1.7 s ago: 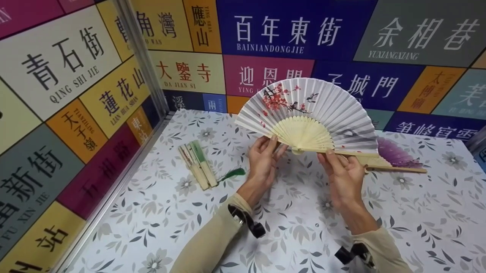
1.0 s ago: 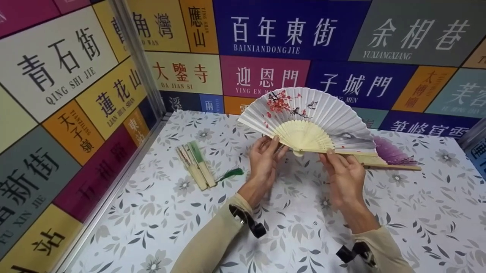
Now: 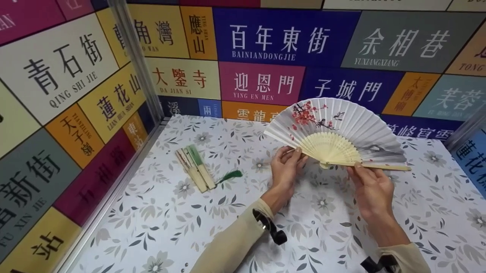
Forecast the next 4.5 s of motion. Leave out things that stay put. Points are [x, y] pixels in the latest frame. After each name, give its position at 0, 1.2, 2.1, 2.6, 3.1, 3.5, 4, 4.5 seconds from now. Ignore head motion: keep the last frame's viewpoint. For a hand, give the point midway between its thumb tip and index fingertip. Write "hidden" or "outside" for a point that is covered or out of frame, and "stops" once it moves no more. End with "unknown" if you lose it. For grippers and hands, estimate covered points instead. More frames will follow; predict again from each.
white folding fan with red blossoms: [333, 134] [399, 173] [414, 196] [421, 203] [423, 207] [422, 206] [421, 208] [417, 205]
left hand: [303, 144] [359, 169] [370, 186] [369, 189] [364, 187] [366, 183] [354, 176] [325, 160]
right hand: [362, 159] [424, 193] [444, 214] [449, 220] [458, 227] [461, 225] [461, 229] [440, 217]

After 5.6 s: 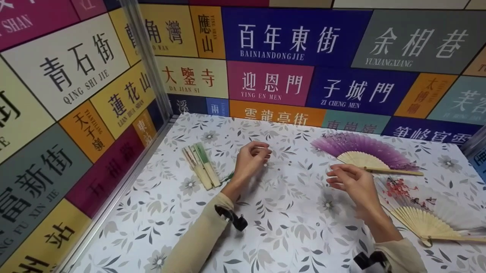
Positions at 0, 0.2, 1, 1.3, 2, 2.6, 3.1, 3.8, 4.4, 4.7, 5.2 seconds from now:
green folding fan with green tassel: [207, 164] [207, 164] [207, 164] [208, 161] [222, 151] [260, 145] [296, 145] [307, 148] stops
left hand: [273, 144] [258, 144] [216, 148] [212, 149] [226, 138] [264, 125] [298, 127] [306, 136] [304, 140] [304, 141] [306, 144]
right hand: [337, 164] [327, 164] [307, 168] [300, 169] [297, 173] [295, 172] [300, 164] [310, 158] [311, 160] [313, 160] [315, 161]

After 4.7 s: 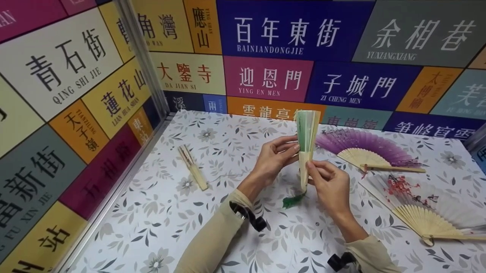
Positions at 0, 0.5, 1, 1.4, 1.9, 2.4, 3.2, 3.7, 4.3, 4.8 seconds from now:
green folding fan with green tassel: [306, 151] [307, 150] [310, 148] [312, 147] [314, 145] [316, 144] [318, 141] stops
right hand: [312, 159] [315, 159] [319, 157] [322, 156] [325, 155] [329, 154] [332, 154] [334, 154] [336, 155] [338, 155]

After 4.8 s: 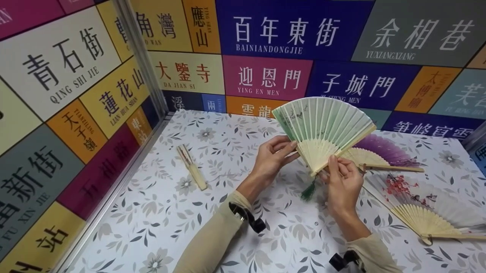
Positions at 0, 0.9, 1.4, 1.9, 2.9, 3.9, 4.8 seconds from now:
green folding fan with green tassel: [320, 139] [321, 138] [321, 138] [322, 137] [324, 133] [322, 130] [321, 128]
left hand: [300, 138] [300, 138] [300, 139] [299, 139] [296, 138] [293, 135] [289, 134]

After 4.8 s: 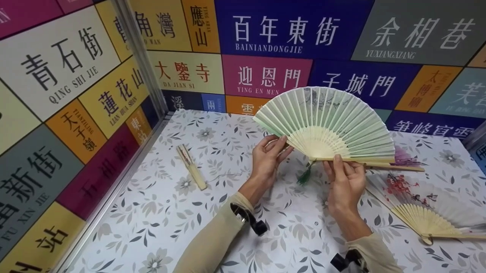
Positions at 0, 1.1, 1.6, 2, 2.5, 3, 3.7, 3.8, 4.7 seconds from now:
green folding fan with green tassel: [320, 127] [315, 126] [303, 133] [294, 140] [286, 148] [282, 152] stops
left hand: [289, 133] [283, 133] [273, 137] [262, 143] [254, 146] [248, 147] [239, 145] [238, 144] [202, 147]
right hand: [344, 153] [343, 153] [332, 154] [320, 154] [313, 160] [306, 164] [309, 166] [310, 166] [318, 162]

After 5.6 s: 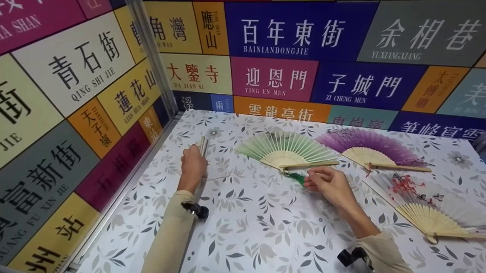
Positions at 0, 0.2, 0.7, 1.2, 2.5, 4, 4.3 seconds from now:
white and gray painted folding fan: [201, 154] [206, 152] [246, 146] [293, 148] [305, 146] [311, 142] [313, 139]
left hand: [206, 152] [209, 147] [249, 135] [294, 140] [306, 140] [300, 137] [299, 135]
right hand: [313, 169] [313, 169] [304, 165] [304, 154] [310, 154] [324, 150] [327, 150]

